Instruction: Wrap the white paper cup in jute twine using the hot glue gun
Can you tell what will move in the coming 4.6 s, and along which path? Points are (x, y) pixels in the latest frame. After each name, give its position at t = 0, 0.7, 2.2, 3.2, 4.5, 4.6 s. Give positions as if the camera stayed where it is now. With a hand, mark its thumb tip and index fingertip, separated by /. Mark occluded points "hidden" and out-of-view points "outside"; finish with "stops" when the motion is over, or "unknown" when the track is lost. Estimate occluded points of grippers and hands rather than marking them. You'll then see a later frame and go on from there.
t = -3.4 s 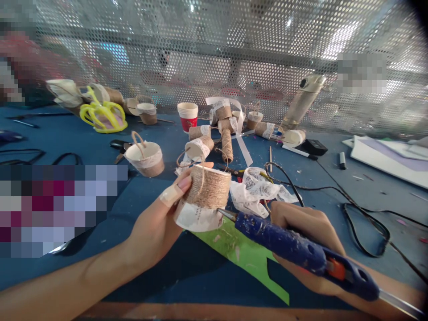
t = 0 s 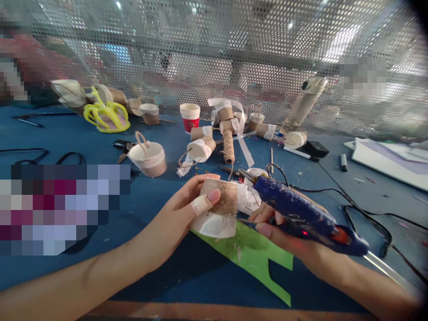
twine-wrapped white paper cup with blossom print: (217, 209) (225, 214) (225, 212) (216, 205) (210, 201) (210, 202)
blue hot glue gun: (302, 214) (293, 204) (287, 203) (301, 198) (309, 237) (306, 238)
left hand: (222, 188)/(220, 182) (222, 196)/(228, 183) (220, 196)/(229, 181) (215, 186)/(232, 185) (202, 179)/(218, 165) (200, 178)/(219, 166)
right hand: (257, 234)/(274, 228) (254, 225)/(266, 231) (249, 220)/(262, 222) (260, 205)/(269, 203) (269, 234)/(289, 247) (269, 234)/(292, 246)

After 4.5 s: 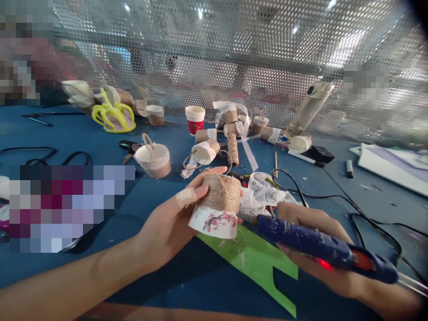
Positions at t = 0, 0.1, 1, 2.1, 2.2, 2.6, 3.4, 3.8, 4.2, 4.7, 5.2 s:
twine-wrapped white paper cup with blossom print: (217, 206) (216, 207) (216, 210) (212, 205) (211, 205) (214, 208) (213, 209) (213, 209) (209, 207) stops
blue hot glue gun: (318, 247) (315, 247) (314, 262) (310, 260) (308, 258) (312, 265) (313, 268) (314, 270) (311, 263) (313, 265) (315, 270)
left hand: (209, 183)/(224, 169) (207, 183)/(226, 170) (214, 192)/(224, 176) (203, 184)/(221, 167) (201, 183)/(220, 171) (204, 185)/(220, 176) (204, 186)/(223, 180) (200, 184)/(222, 178) (198, 180)/(224, 177) (195, 181)/(219, 177) (197, 184)/(220, 180)
right hand: (276, 241)/(297, 256) (276, 242)/(300, 255) (280, 240)/(308, 254) (280, 248)/(306, 255) (279, 256)/(304, 256) (280, 247)/(308, 258) (283, 260)/(309, 261) (282, 260)/(306, 261) (283, 255)/(305, 258) (285, 259)/(306, 260) (284, 255)/(308, 259)

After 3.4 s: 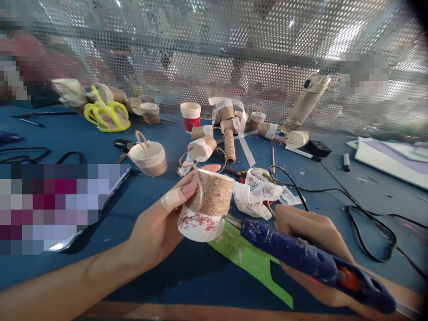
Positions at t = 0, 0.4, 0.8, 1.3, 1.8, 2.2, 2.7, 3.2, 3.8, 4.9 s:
twine-wrapped white paper cup with blossom print: (207, 205) (207, 205) (202, 203) (201, 204) (201, 204) (207, 208) (209, 205) (228, 268) (224, 232) (225, 214)
blue hot glue gun: (308, 260) (309, 262) (306, 255) (308, 258) (310, 262) (312, 267) (310, 266) (316, 228) (321, 226) (312, 200)
left hand: (196, 182)/(216, 175) (193, 180)/(216, 174) (190, 176)/(217, 172) (187, 177)/(213, 173) (189, 180)/(214, 176) (193, 182)/(216, 176) (199, 182)/(215, 174) (242, 239)/(253, 225) (231, 204)/(238, 211) (222, 199)/(221, 187)
right hand: (279, 254)/(304, 253) (278, 254)/(301, 253) (279, 248)/(300, 251) (281, 253)/(301, 252) (279, 248)/(303, 251) (280, 249)/(307, 254) (280, 251)/(302, 255) (267, 228)/(280, 230) (266, 229)/(281, 229) (266, 211)/(280, 220)

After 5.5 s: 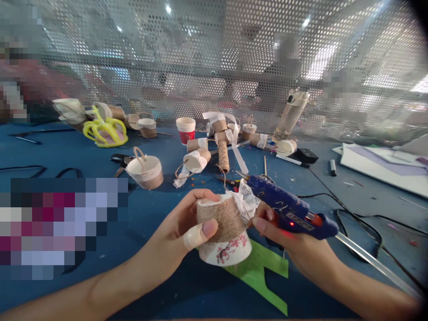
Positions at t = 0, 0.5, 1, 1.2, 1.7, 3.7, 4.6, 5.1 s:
twine-wrapped white paper cup with blossom print: (223, 230) (227, 233) (231, 237) (227, 234) (221, 221) (236, 230) (216, 218) (214, 276)
blue hot glue gun: (288, 207) (284, 208) (284, 212) (281, 212) (282, 217) (278, 229) (280, 219) (261, 210)
left hand: (217, 221)/(218, 207) (216, 233)/(219, 208) (220, 244)/(227, 208) (220, 240)/(227, 201) (216, 215)/(221, 192) unknown
right hand: (253, 220)/(264, 228) (251, 223)/(266, 228) (251, 228)/(268, 232) (248, 226)/(261, 232) (246, 227)/(261, 235) (249, 269)/(248, 202) (247, 240)/(250, 202) (242, 232)/(236, 202)

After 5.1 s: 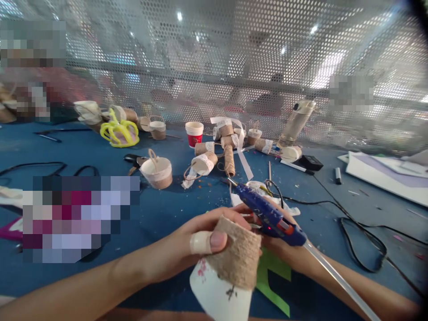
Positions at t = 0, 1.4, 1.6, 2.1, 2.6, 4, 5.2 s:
twine-wrapped white paper cup with blossom print: (227, 267) (214, 232) (212, 207) (214, 206) (217, 205) (219, 202) (220, 201)
blue hot glue gun: (267, 213) (273, 169) (287, 178) (289, 229) (287, 231) (287, 237) (285, 241)
left hand: (227, 236)/(248, 232) (208, 198)/(237, 192) (204, 186)/(222, 183) (210, 188)/(217, 183) (212, 190)/(221, 184) (220, 192)/(215, 183) (219, 188)/(217, 182)
right hand: (249, 232)/(243, 205) (258, 176)/(256, 181) (272, 183)/(278, 199) (275, 232)/(291, 233) (276, 229)/(291, 232) (278, 234)/(293, 229) (280, 238)/(295, 232)

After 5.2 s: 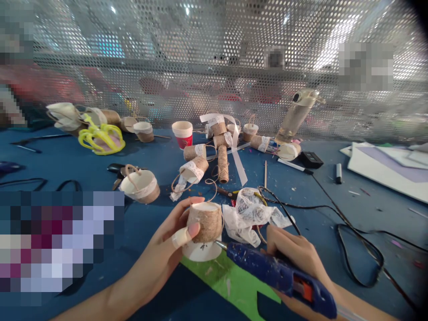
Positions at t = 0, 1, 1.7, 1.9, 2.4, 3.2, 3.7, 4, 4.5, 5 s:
twine-wrapped white paper cup with blossom print: (203, 231) (203, 234) (198, 238) (199, 239) (195, 240) (196, 245) (214, 273) (214, 271) (210, 259) (206, 234)
blue hot glue gun: (274, 274) (274, 279) (277, 275) (280, 281) (278, 276) (282, 282) (285, 264) (268, 249) (247, 252) (258, 241)
left hand: (201, 218)/(202, 203) (195, 219)/(201, 202) (186, 215)/(199, 201) (188, 217)/(203, 203) (182, 214)/(201, 205) (184, 216)/(205, 208) (218, 246)/(225, 228) (219, 243)/(226, 228) (211, 231)/(216, 217) (204, 214)/(203, 203)
right hand: (270, 266)/(285, 266) (271, 251)/(282, 270) (272, 268)/(286, 266) (270, 253)/(287, 268) (267, 263)/(289, 267) (266, 260)/(291, 271) (256, 259)/(268, 265) (249, 256)/(258, 253) (238, 250)/(244, 251) (237, 249)/(245, 241)

